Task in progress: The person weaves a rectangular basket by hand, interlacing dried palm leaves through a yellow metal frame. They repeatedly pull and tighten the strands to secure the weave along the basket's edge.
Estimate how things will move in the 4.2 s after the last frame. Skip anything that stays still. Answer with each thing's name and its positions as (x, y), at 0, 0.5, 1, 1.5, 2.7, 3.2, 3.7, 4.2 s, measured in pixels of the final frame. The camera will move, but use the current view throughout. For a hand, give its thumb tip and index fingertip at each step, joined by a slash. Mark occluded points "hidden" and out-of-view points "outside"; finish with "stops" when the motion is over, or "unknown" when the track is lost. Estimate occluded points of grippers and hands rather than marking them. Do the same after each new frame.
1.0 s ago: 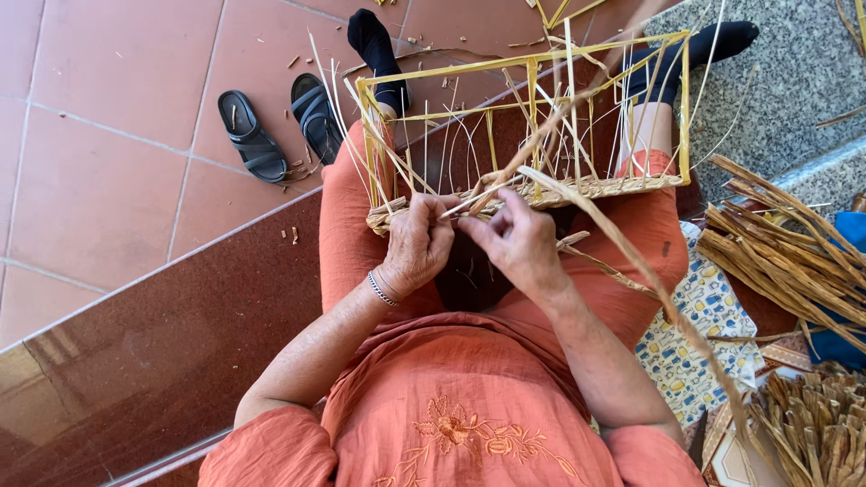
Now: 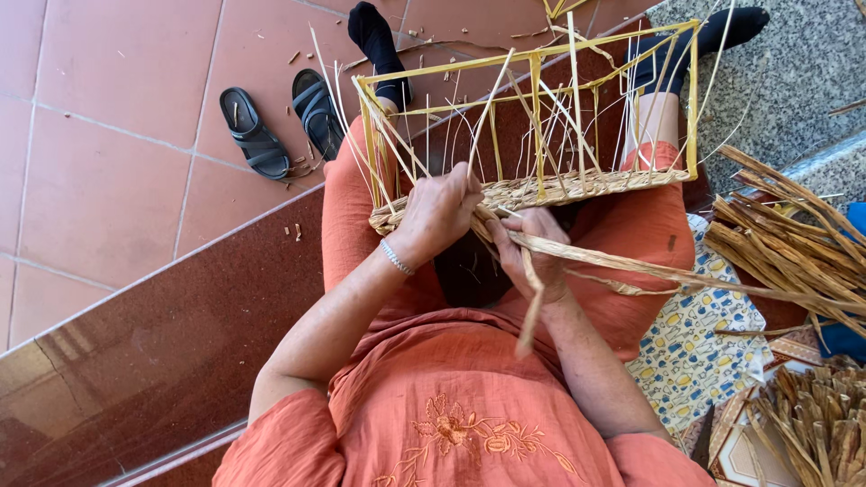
yellow metal basket frame with woven base: (530, 129) (525, 127) (530, 131) (530, 131) (532, 132) (524, 148) (519, 151) (534, 145)
bunch of dried palm weaving strands: (582, 257) (545, 235) (556, 223) (556, 218) (571, 221) (539, 254) (545, 262) (552, 240)
single long dried palm leaf: hidden hidden hidden hidden hidden hidden (829, 322) (699, 321)
left hand: (477, 194)/(469, 188) (475, 191)/(470, 152) (469, 219)/(496, 191) (511, 222)/(500, 199) (497, 211)/(495, 205) (483, 201)/(475, 203) (483, 211)/(474, 212) (490, 214)/(491, 208)
right hand: (489, 221)/(509, 222) (495, 263)/(476, 255) (539, 230)/(555, 218) (551, 198)/(559, 192) (516, 205)/(549, 210) (585, 270)/(596, 276) (730, 247)/(737, 241) (596, 238)/(607, 234)

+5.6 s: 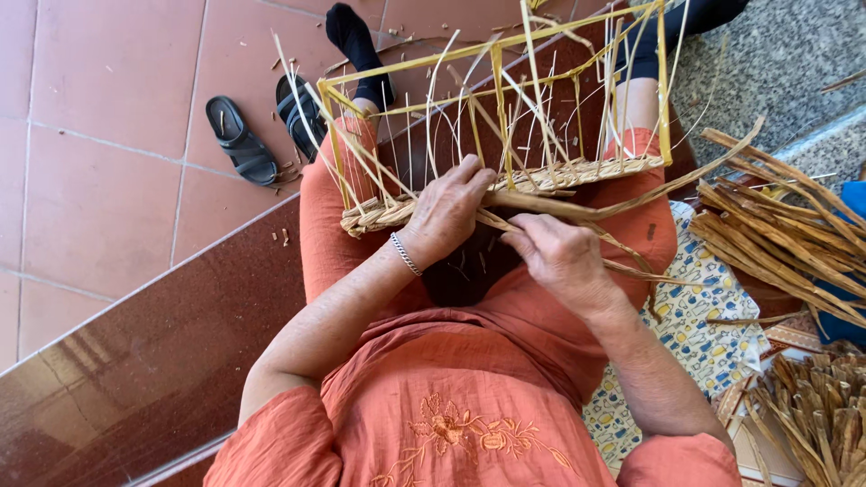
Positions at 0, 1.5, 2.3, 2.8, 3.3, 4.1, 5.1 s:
yellow metal basket frame with woven base: (498, 122) (498, 122) (499, 116) (498, 115) (501, 141) (499, 137) (498, 120)
bunch of dried palm weaving strands: (555, 241) (559, 208) (560, 213) (577, 220) (588, 227) (585, 216) (569, 201)
single long dried palm leaf: (629, 204) (655, 188) (648, 205) (653, 196) (675, 168) (673, 158) (653, 187)
left hand: (478, 191)/(490, 173) (486, 208)/(487, 199) (491, 173)/(471, 114) (492, 201)/(494, 181) (495, 237)/(500, 210) (499, 230)/(504, 208) (498, 177)/(490, 179)
right hand: (507, 237)/(516, 220) (504, 183)/(530, 177) (518, 208)/(538, 200) (490, 188)/(496, 169) (527, 213)/(523, 210) (521, 204)/(521, 206) (547, 220)/(550, 196)

